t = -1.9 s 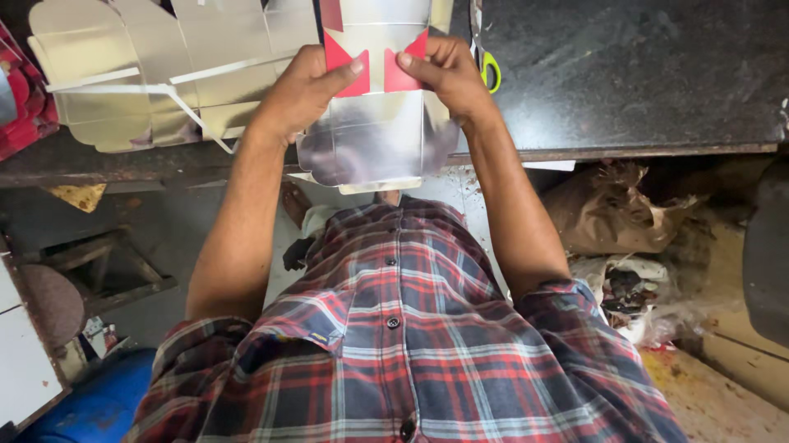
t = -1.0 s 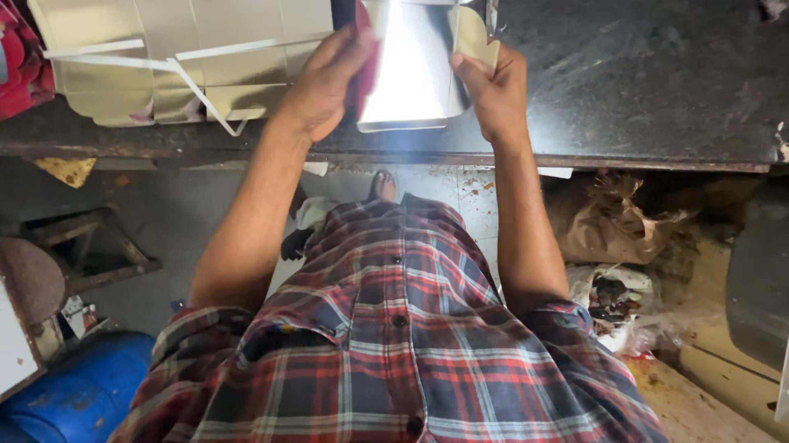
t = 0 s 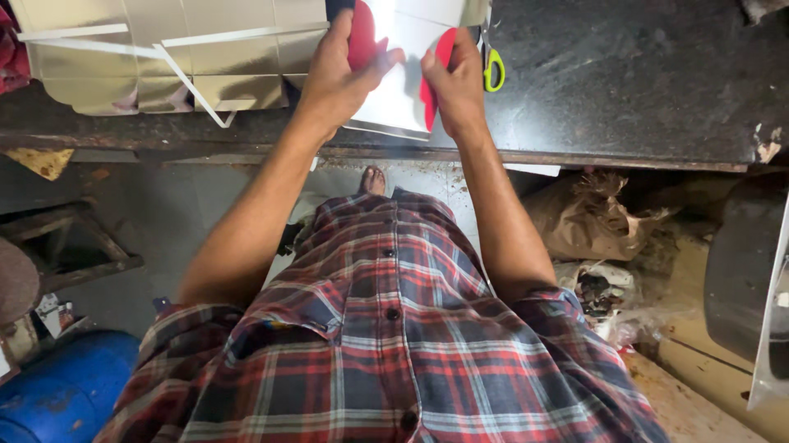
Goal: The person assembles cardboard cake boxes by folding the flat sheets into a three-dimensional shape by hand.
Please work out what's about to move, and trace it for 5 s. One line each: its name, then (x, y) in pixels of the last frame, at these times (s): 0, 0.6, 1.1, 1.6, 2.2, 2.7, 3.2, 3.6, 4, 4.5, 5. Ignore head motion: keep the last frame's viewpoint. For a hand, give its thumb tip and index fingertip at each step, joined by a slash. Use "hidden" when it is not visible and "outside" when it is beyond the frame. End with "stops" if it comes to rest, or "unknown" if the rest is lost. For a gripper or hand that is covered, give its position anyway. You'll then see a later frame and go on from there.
red and silver cardboard cake box sheet: (404, 49) (427, 56) (403, 59) (406, 75) (408, 59) (397, 60) (403, 69) (419, 103) (412, 107) (397, 100) (386, 62)
left hand: (399, 55)/(377, 39) (348, 90)/(369, 58) (362, 16)/(347, 16) (345, 21)/(348, 32) (358, 81)/(354, 43) (344, 82)/(334, 25) (348, 95)/(349, 40) (340, 62)/(363, 49) (324, 39)/(360, 43) (355, 63)/(354, 46) (331, 28)/(323, 19)
right hand: (420, 55)/(432, 38) (482, 39)/(481, 15) (450, 56)/(450, 16) (467, 41)/(469, 43) (485, 54)/(476, 10) (455, 87)/(461, 13) (452, 52)/(455, 41) (466, 60)/(455, 51) (476, 52)/(456, 44) (465, 45)/(467, 3) (465, 46)/(460, 45)

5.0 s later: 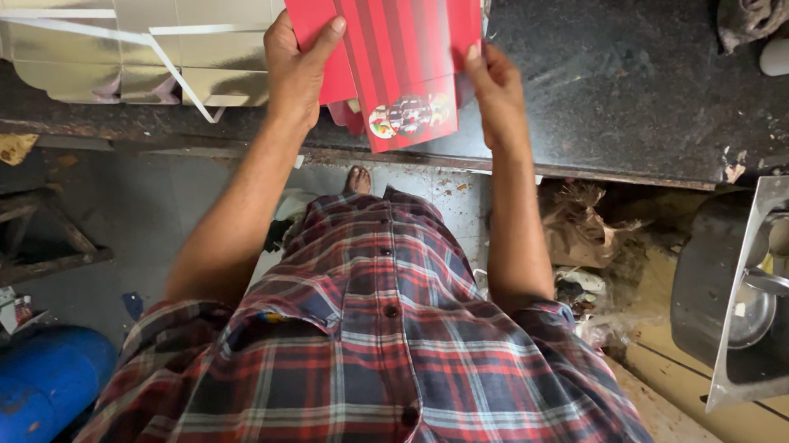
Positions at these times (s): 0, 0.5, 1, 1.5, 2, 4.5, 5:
red and silver cardboard cake box sheet: (392, 62) (384, 58) (379, 57) (366, 40) (373, 56) (146, 40) (157, 35)
left hand: (342, 23)/(334, 13) (330, 16)/(321, 11) (333, 12)/(322, 11) (310, 7)/outside (305, 25)/(294, 9) unknown
right hand: (471, 53)/(464, 51) (456, 61)/(456, 57) (449, 53)/(480, 47) (409, 84)/(435, 61) (427, 73)/(429, 67) (200, 41)/outside (199, 38)/outside

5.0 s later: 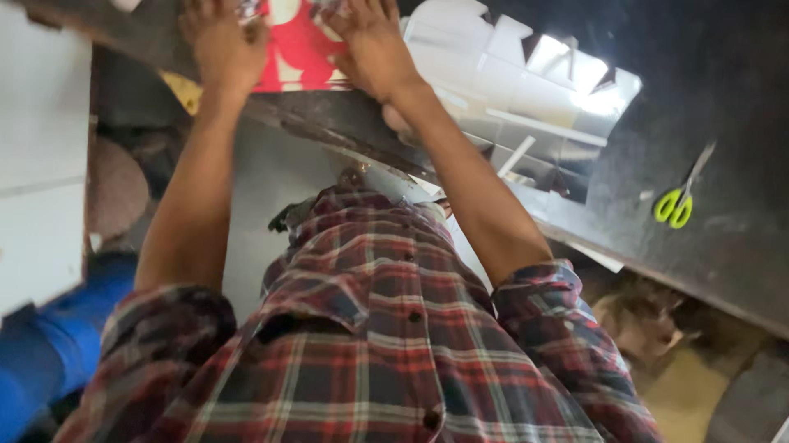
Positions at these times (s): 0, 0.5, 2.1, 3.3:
red and silver cardboard cake box sheet: (296, 47) (289, 62) (321, 119) (321, 119)
red and silver cardboard cake box sheet: (518, 98) (518, 98) (598, 144) (589, 127)
left hand: (253, 23)/outside (265, 32)/(235, 6) (574, 127)/(537, 46) unknown
right hand: (336, 59)/(328, 16) (397, 185)/(415, 138) outside (631, 231)/(651, 247)

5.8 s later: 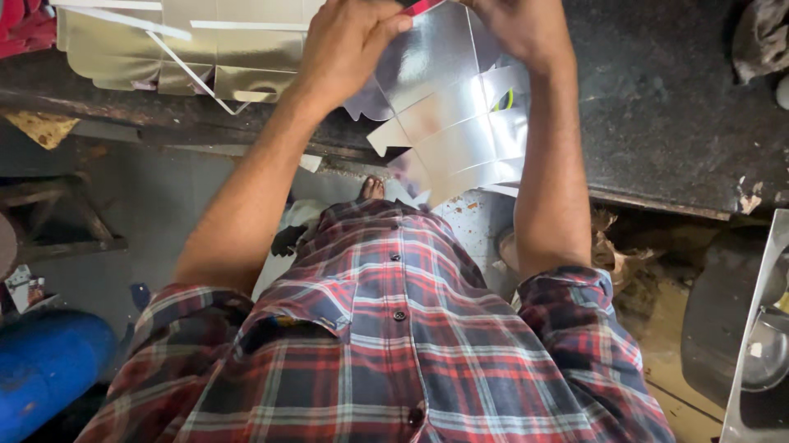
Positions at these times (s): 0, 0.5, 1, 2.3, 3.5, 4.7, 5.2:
red and silver cardboard cake box sheet: (438, 92) (423, 77) (409, 64) (318, 117) (363, 91) (343, 100) (326, 83)

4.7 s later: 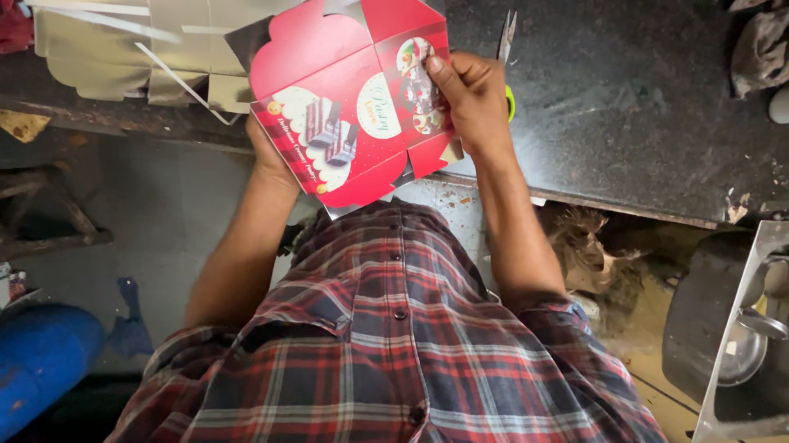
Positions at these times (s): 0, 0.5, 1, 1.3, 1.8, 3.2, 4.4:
red and silver cardboard cake box sheet: (351, 101) (336, 84) (383, 67) (390, 67) (462, 59) (395, 63) (407, 69)
left hand: (258, 77)/(297, 80) (258, 56)/(288, 58) (292, 77)/(313, 64) (305, 73)/(318, 57) (295, 16)/(350, 12) (366, 82)/(365, 68) (356, 83)/(381, 77)
right hand: (432, 63)/(425, 81) (390, 175)/(426, 57) (498, 70)/(464, 56) (470, 79)/(462, 66) (419, 138)/(416, 124) (429, 122)/(413, 115) (422, 112)/(414, 127)

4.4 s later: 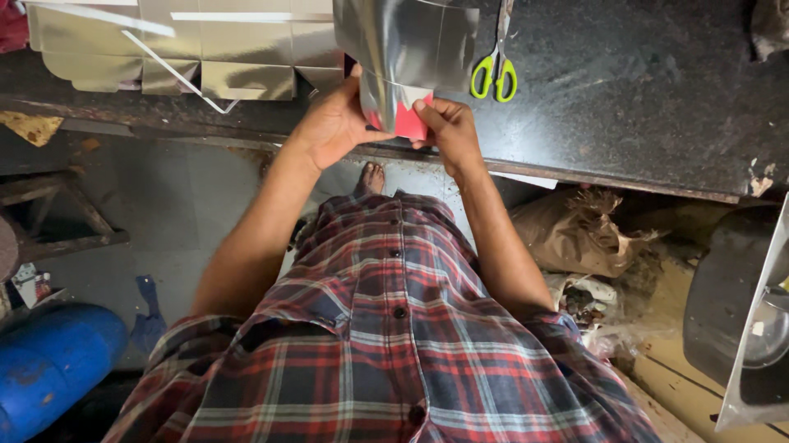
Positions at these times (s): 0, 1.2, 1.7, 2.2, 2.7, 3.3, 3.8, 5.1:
red and silver cardboard cake box sheet: (404, 55) (408, 70) (422, 73) (417, 84) (408, 90) (402, 70) (395, 81) (399, 88)
left hand: (353, 71)/(378, 65) (325, 54)/(389, 64) (398, 86)/(397, 73) (406, 105)/(406, 82) (385, 53)/(383, 78) (306, 15)/(365, 9) outside/(383, 4) (357, 6)/(370, 22)
right hand: (421, 101)/(413, 116) (444, 97)/(445, 92) (478, 90)/(444, 74) (451, 65)/(438, 74) (449, 61)/(439, 84) (426, 107)/(413, 113) (423, 116)/(431, 56) (467, 43)/(449, 48)

